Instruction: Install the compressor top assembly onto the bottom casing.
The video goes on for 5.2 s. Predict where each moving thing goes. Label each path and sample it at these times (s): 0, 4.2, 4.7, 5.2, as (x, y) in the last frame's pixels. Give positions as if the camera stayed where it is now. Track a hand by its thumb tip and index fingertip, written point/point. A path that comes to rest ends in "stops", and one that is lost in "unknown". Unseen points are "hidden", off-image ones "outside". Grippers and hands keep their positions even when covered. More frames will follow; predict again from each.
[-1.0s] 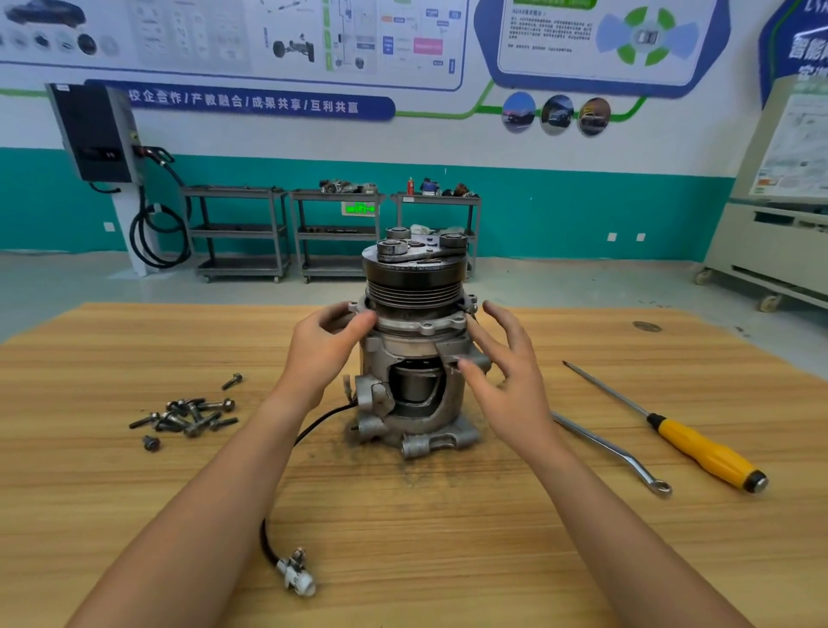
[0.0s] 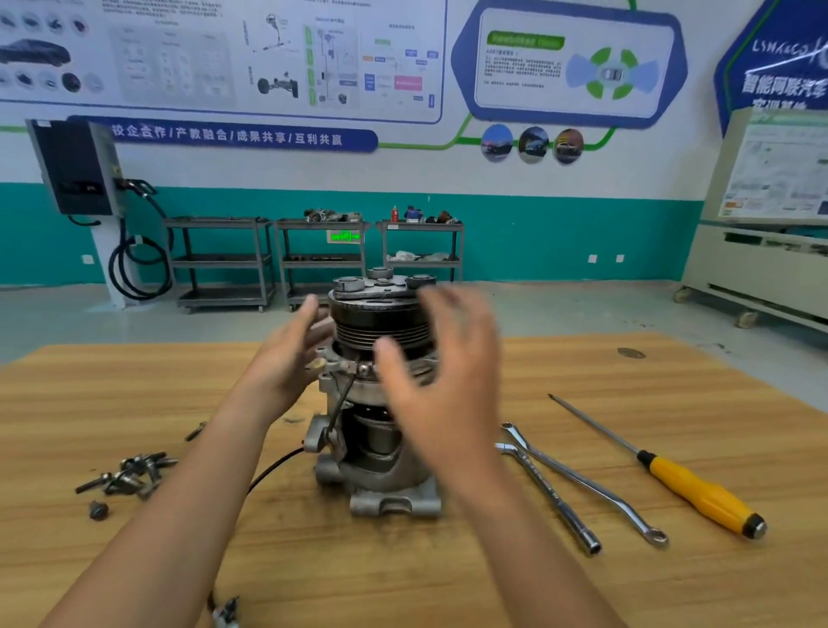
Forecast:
compressor top assembly with black pulley: (380, 321) (362, 268) (379, 304) (386, 319)
left hand: (323, 300)/(338, 310) (339, 242)/(372, 236) (365, 296)/(380, 261) (371, 310)/(388, 277)
right hand: (361, 336)/(412, 273) (325, 230)/(335, 224) (366, 300)/(395, 243) (372, 316)/(395, 251)

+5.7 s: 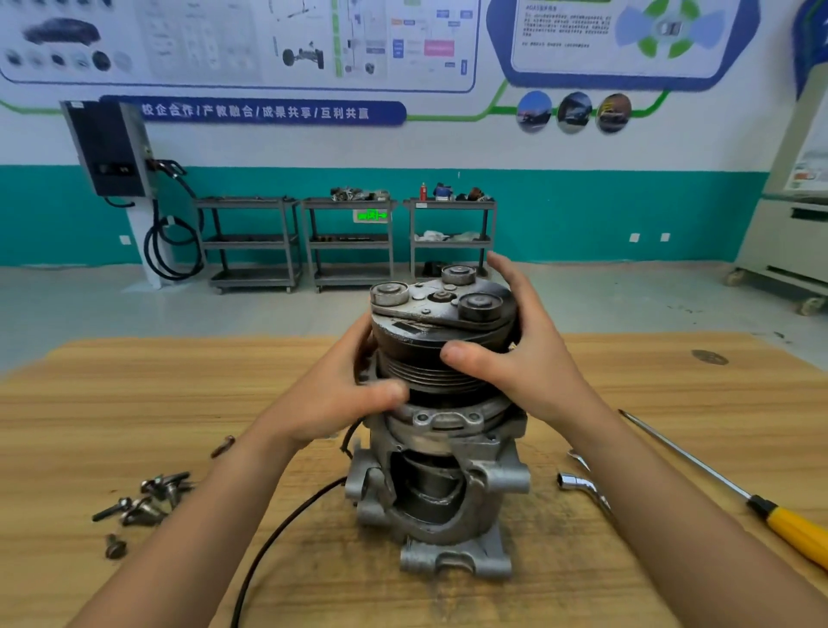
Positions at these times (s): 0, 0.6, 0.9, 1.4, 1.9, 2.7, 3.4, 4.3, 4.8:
left hand: (426, 398)/(417, 306) (383, 389)/(380, 338) (370, 376)/(384, 349) (355, 369)/(379, 348) (360, 329)/(386, 341) (451, 403)/(417, 292) (442, 370)/(427, 282) (437, 382)/(432, 301) (408, 394)/(405, 342)
right hand: (442, 361)/(475, 246) (513, 312)/(461, 327) (511, 313)/(467, 326) (475, 508)/(525, 322) (489, 476)/(503, 389) (458, 388)/(463, 308) (433, 381)/(457, 291) (419, 387)/(472, 295) (457, 421)/(477, 308)

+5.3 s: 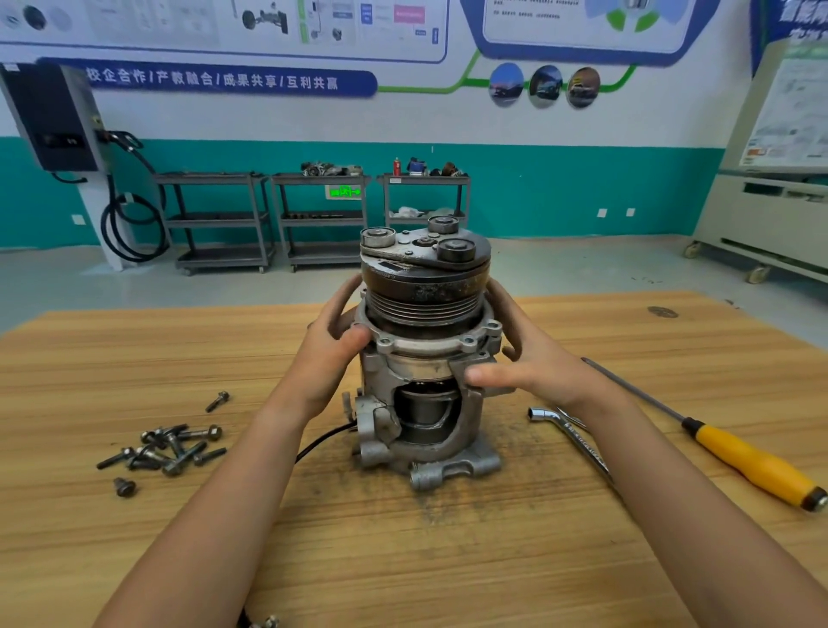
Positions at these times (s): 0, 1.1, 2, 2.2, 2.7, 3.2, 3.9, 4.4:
compressor top assembly with black pulley: (426, 287) (474, 269) (498, 251) (503, 208) (316, 402) (228, 514) (246, 443) (304, 417)
gray metal compressor casing with cable: (426, 414) (483, 381) (494, 355) stops
left hand: (396, 334)/(372, 281) (417, 280)/(418, 271) (499, 283)/(472, 202) (515, 244)/(465, 157) (308, 394)/(309, 327) (208, 488)/(232, 347) (194, 405)/(204, 377) (278, 342)/(283, 390)
right hand: (461, 379)/(473, 274) (550, 288)/(517, 281) (496, 287)/(512, 198) (507, 251)/(528, 134) (293, 381)/(333, 301) (239, 481)/(294, 380) (313, 389)/(314, 384) (371, 362)/(367, 397)

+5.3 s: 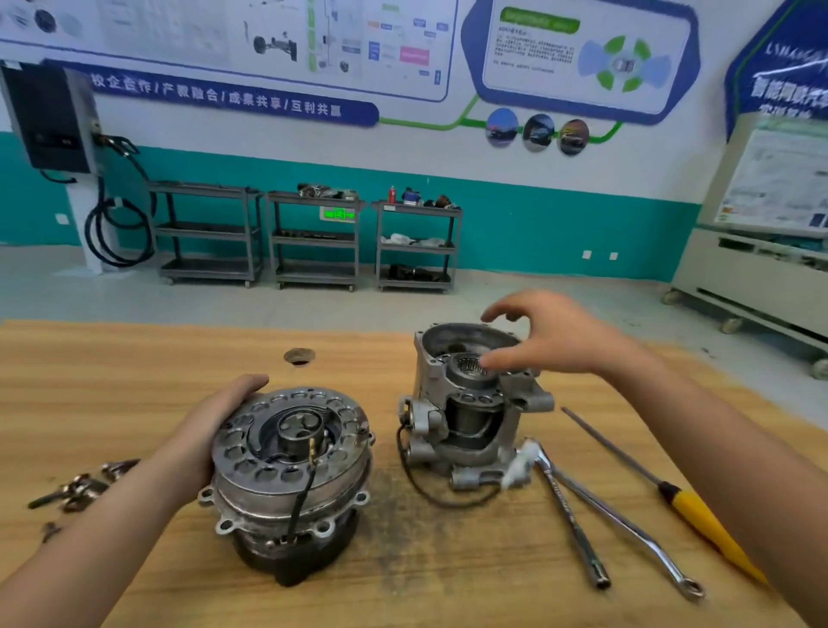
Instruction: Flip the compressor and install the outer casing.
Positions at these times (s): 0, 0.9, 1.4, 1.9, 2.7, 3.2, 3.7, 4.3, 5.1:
compressor top assembly with black pulley: (292, 479) (304, 484) (309, 496) stops
metal spiral scroll: (474, 386) (479, 330) (234, 216) (267, 329) (313, 382) (318, 392) (313, 396) (306, 410) (306, 410)
left hand: (270, 376)/(282, 399) (283, 378)/(295, 401) (138, 213)/(259, 269) (278, 309)/(261, 288) (355, 400)/(310, 263) (363, 430)/(301, 272) (290, 445)/(289, 309) (247, 399)/(186, 324) (260, 488)/(207, 355)
right hand: (469, 361)/(472, 324) (477, 319)/(463, 290) (281, 261)/(248, 150) (337, 310)/(361, 242) (322, 371)/(329, 306) (333, 401)/(318, 335) (259, 425)/(314, 343) (340, 471)/(352, 403) (410, 408)/(409, 350)

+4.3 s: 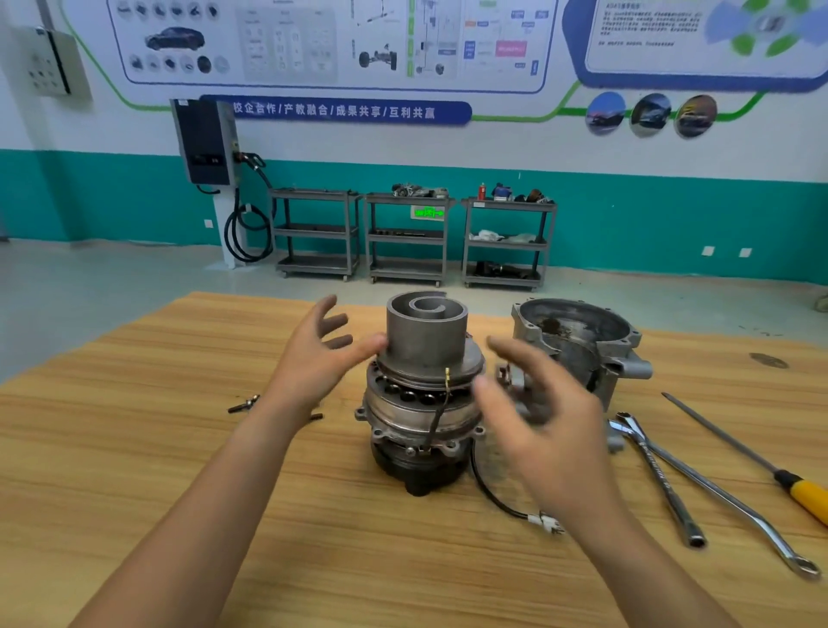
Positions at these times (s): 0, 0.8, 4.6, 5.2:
gray metal compressor casing with cable: (573, 356) (573, 356) (488, 330) (455, 232)
left hand: (387, 335)/(338, 283) (399, 395)/(355, 304) (449, 275)/(461, 328) (429, 228)/(420, 203)
right hand: (467, 373)/(476, 327) (513, 355)/(512, 309) (525, 295)/(519, 307) (534, 149)/(511, 176)

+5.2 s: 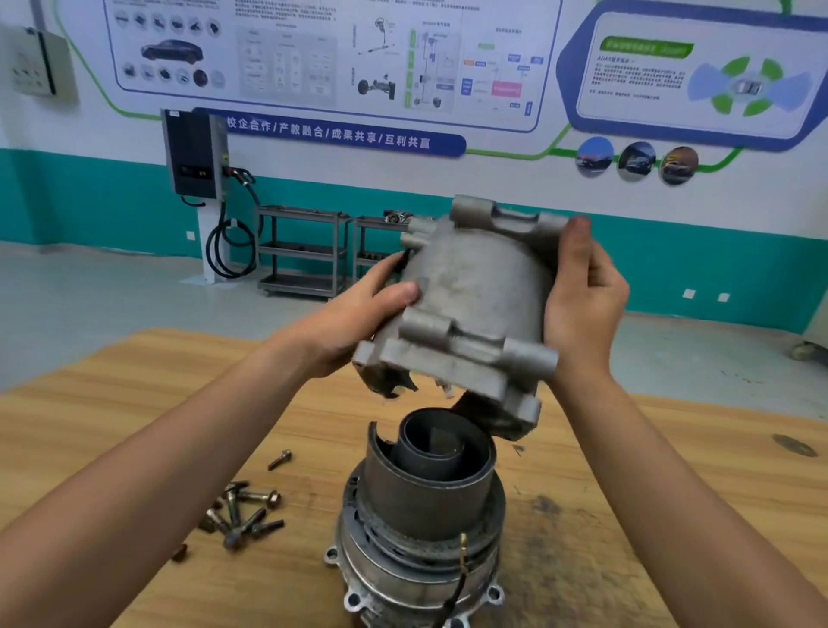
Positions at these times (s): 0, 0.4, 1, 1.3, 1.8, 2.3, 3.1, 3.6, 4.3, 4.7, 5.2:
compressor top assembly with black pulley: (414, 576) (414, 576) (414, 576) (414, 576) (414, 576) (418, 596) outside outside outside outside (407, 625)
gray metal compressor casing with cable: (468, 311) (442, 375) (450, 436) (435, 485) (430, 496) (437, 451) (446, 441) (440, 436) (442, 444) (438, 451) (437, 450)
left hand: (436, 306)/(422, 261) (395, 408)/(368, 260) (422, 499)/(381, 302) (401, 581)/(357, 355) (331, 577)/(276, 445) outside/(327, 462) (398, 620)/(348, 474) outside (335, 480)/(339, 452) (362, 625)/(349, 447) (348, 574)/(339, 448)
right hand: (575, 216)/(547, 251) (597, 270)/(526, 258) (518, 364)/(530, 276) (505, 447)/(500, 336) (459, 621)/(502, 508) outside outside/(572, 488) (522, 524)/(523, 507) (437, 610)/(464, 598) (402, 613)/(466, 608) (444, 611)/(507, 544)

